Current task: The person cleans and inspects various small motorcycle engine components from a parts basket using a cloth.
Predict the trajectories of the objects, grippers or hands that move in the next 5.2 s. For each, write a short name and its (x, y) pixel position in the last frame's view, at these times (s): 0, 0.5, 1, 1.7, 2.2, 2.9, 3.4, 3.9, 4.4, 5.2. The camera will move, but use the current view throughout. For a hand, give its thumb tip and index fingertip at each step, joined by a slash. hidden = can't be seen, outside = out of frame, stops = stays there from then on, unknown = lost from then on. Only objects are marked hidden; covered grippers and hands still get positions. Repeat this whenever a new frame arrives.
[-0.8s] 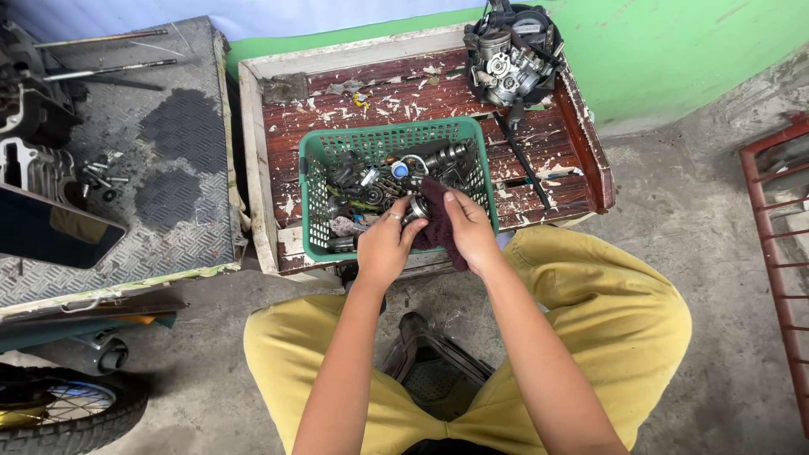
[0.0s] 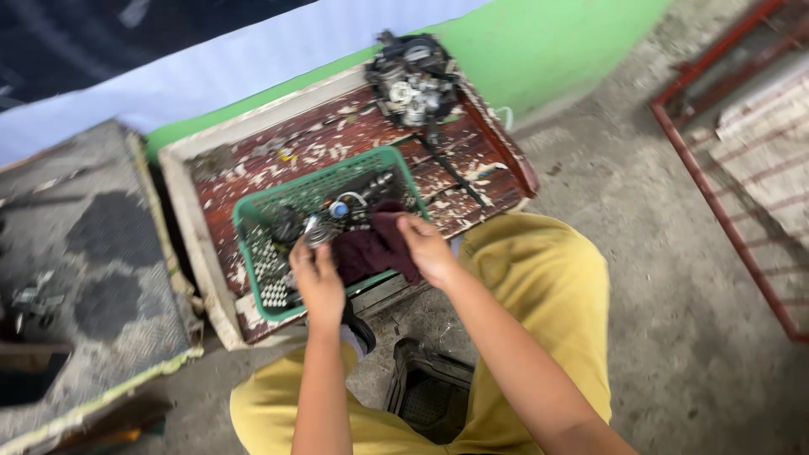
metal camshaft with bearing: (319, 233) (309, 258) (309, 233) (337, 263) (344, 256) (349, 259) (353, 261) (353, 252) stops
maroon cloth: (375, 249) (369, 253) (358, 234) (366, 241) (364, 238) (359, 248) (373, 239) (373, 237) (363, 243) (379, 241)
left hand: (323, 246)/(313, 237) (336, 253)/(325, 255) (325, 257)/(325, 264) (351, 257)/(344, 248) (360, 257)/(352, 241) (348, 253)/(348, 255) (368, 258)/(358, 248) (369, 250)/(358, 243) (353, 251)/(354, 252) (361, 252)/(353, 249)
right hand: (398, 219)/(382, 220) (379, 243)/(395, 239) (339, 262)/(341, 245) (356, 266)/(355, 260) (353, 261)/(349, 250) (353, 287)/(343, 267) (359, 252)/(352, 237) (374, 265)/(367, 245) (346, 276)/(341, 257) (369, 271)/(373, 262)

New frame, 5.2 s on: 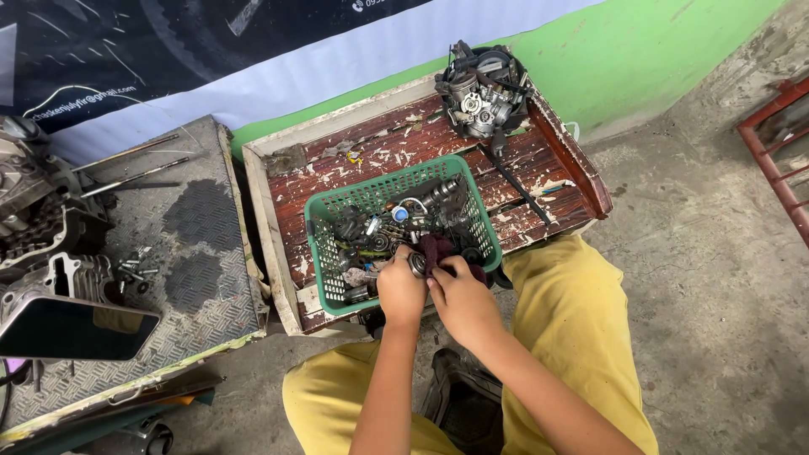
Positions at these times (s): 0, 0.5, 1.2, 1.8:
right hand: (430, 283)/(434, 274) (426, 289)/(433, 284) (429, 281)/(422, 261) (419, 266)/(415, 252)

